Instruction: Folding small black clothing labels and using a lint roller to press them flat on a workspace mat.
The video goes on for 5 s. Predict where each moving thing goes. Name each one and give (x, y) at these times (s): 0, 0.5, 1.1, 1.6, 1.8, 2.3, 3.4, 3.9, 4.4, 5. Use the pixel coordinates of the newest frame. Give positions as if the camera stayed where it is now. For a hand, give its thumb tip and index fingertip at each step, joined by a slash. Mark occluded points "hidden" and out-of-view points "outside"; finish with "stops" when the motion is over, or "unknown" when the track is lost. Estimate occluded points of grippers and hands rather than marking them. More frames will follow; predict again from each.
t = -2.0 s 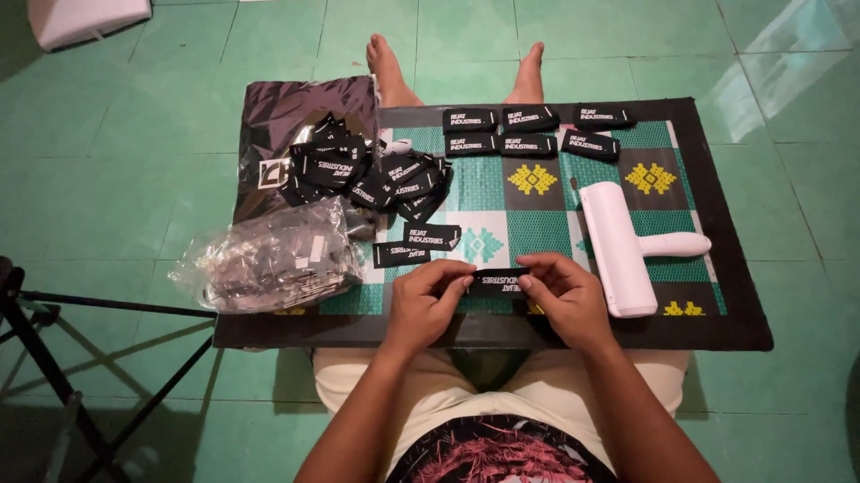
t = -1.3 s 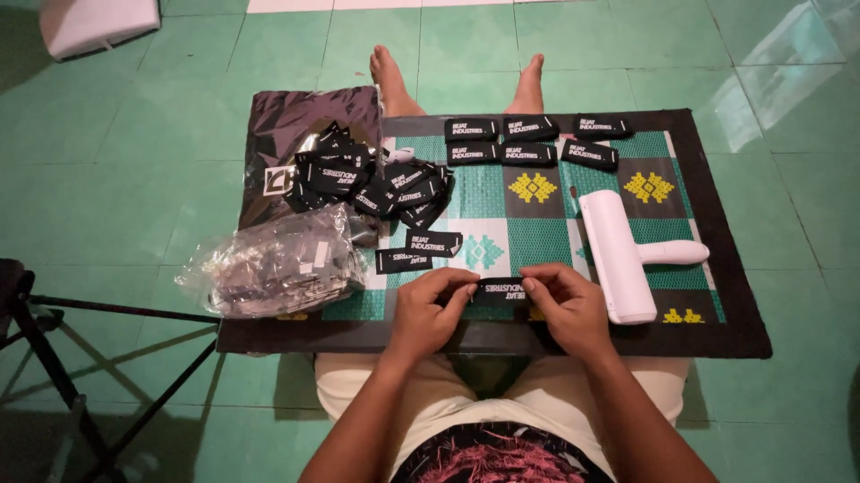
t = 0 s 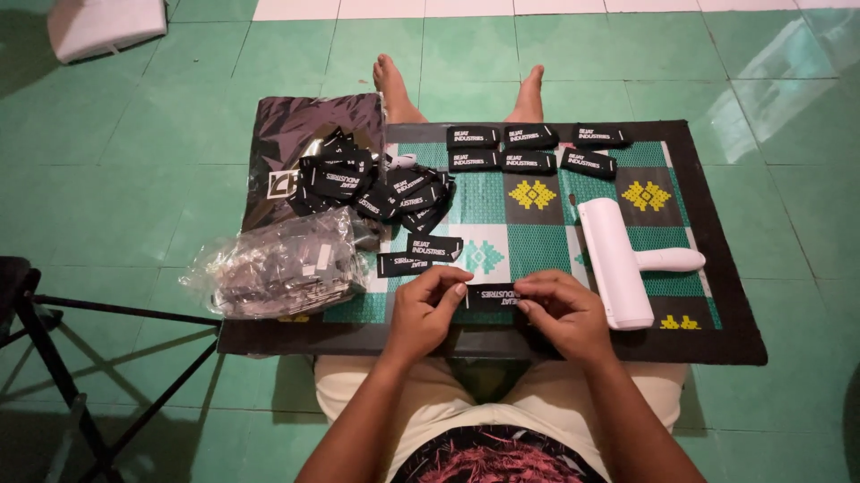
black clothing label with white lettering: (496, 297) (494, 301) (490, 306) (497, 300) (497, 298) (499, 290) (507, 267) stops
left hand: (461, 285)/(471, 278) (467, 286)/(472, 275) (460, 287)/(469, 277) (473, 290)/(477, 282) (477, 291)/(481, 278) (475, 287)/(480, 278) (487, 268)/(483, 264) (501, 265)/(504, 260) (490, 276)/(483, 265) (489, 280)/(481, 265)
right hand: (519, 303)/(519, 286) (518, 308)/(516, 291) (516, 312)/(515, 294) (518, 311)/(519, 296) (520, 311)/(520, 296) (522, 296)/(522, 280) (533, 268)/(524, 259) (530, 268)/(523, 258) (530, 268)/(524, 261) (528, 264)/(523, 251)

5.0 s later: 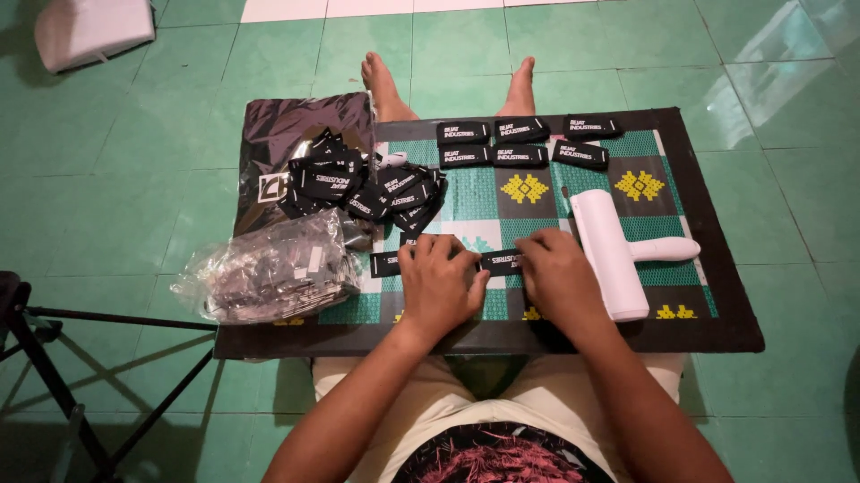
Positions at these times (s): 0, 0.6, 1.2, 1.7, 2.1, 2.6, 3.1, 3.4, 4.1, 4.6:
white lint roller: (613, 252) (613, 252) (613, 252) (613, 252) (613, 252) (613, 252) (613, 252) (616, 252) (548, 258) (530, 278)
left hand: (484, 276)/(476, 262) (484, 274)/(477, 263) (477, 299)/(483, 278) (472, 298)/(478, 277) (466, 300)/(478, 272) (462, 313)/(481, 275) (457, 332)/(484, 273) stops
right hand: (523, 259)/(518, 246) (505, 265)/(501, 261) (506, 264)/(501, 258) (507, 265)/(501, 258) (506, 265)/(500, 257) (509, 267)/(502, 258) (524, 272)/(517, 256) (607, 247)/(633, 203) (526, 240)/(531, 199) (503, 260)/(504, 221)

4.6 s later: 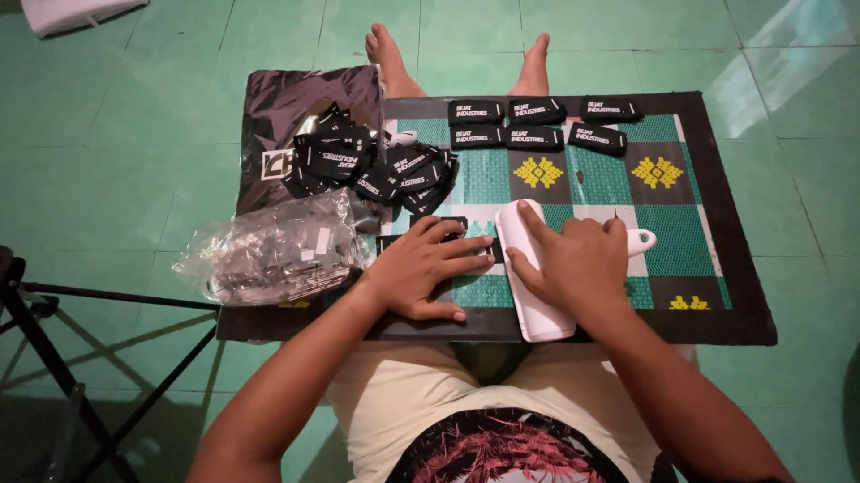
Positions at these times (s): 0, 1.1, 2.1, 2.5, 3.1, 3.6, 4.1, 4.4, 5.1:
white lint roller: (542, 266) (583, 262) (545, 265) (565, 263) (610, 256) (548, 262) (563, 262) (598, 262) (576, 258)
right hand: (514, 246)/(517, 206) (552, 244)/(559, 205) (517, 247)/(519, 206) (537, 246)/(540, 206) (586, 239)/(599, 192) (518, 247)/(522, 207) (532, 245)/(536, 207) (568, 243)/(579, 205) (554, 239)/(564, 200)

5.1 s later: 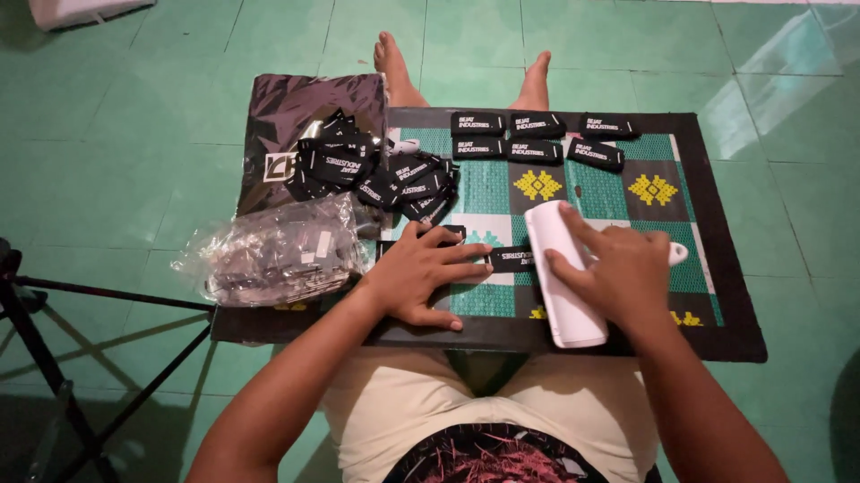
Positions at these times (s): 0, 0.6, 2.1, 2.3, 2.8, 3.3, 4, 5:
white lint roller: (572, 271) (541, 271) (542, 273) (539, 273) (549, 275) (573, 278) (564, 275) (563, 278)
right hand: (551, 251)/(562, 213) (506, 258)/(512, 217) (511, 253)/(517, 216) (507, 257)/(512, 221) (517, 255)/(521, 219) (543, 257)/(550, 223) (536, 256)/(547, 220) (535, 259)/(539, 222)

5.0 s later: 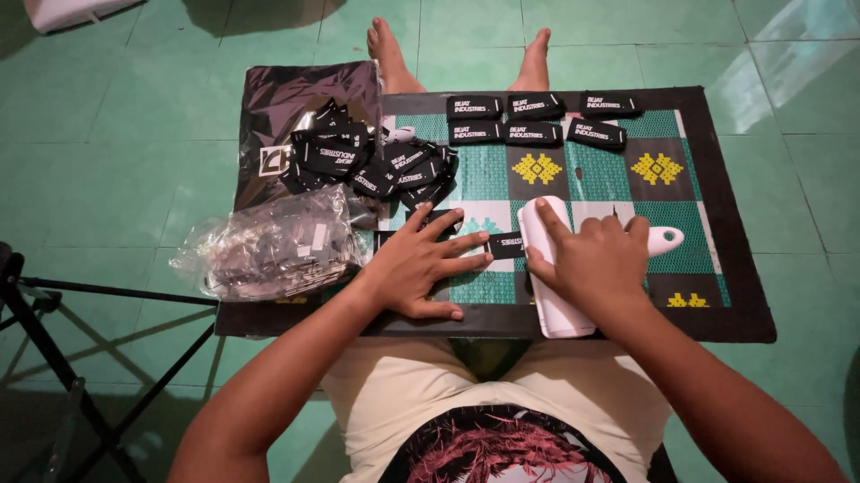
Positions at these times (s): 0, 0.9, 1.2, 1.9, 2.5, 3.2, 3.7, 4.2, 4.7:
white lint roller: (563, 263) (544, 255) (541, 258) (577, 260) (573, 252) (538, 257) (549, 259) (571, 260) (631, 237)
right hand: (534, 245)/(537, 207) (511, 240)/(515, 201) (509, 242)/(514, 205) (546, 239)/(549, 204) (557, 227)/(564, 188) (506, 235)/(511, 201) (519, 236)/(519, 201) (540, 241)/(544, 203) (622, 222)/(629, 165)

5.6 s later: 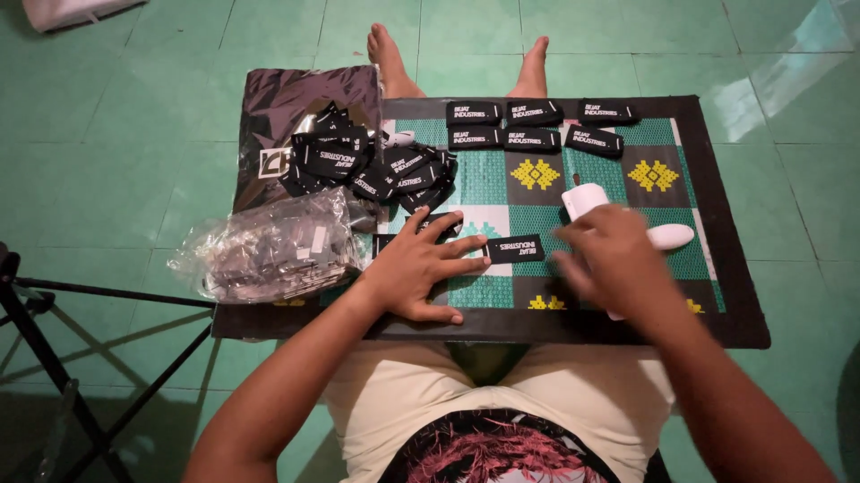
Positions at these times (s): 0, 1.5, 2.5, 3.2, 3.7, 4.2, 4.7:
black clothing label with white lettering: (513, 250) (510, 252) (495, 208) (498, 209) (504, 218) (510, 217) (520, 152)
left hand: (465, 324)/(490, 264) (469, 322)/(488, 265) (471, 236)/(459, 213) (465, 223)/(465, 212) (467, 220)/(476, 210) (468, 216)/(478, 207) (485, 157)/(488, 157)
right hand: (559, 253)/(557, 236) (489, 248)/(491, 242) (524, 201)/(519, 201) (524, 208)/(526, 207) (528, 215)/(537, 198) (530, 210)/(531, 194) (540, 159)/(532, 152)

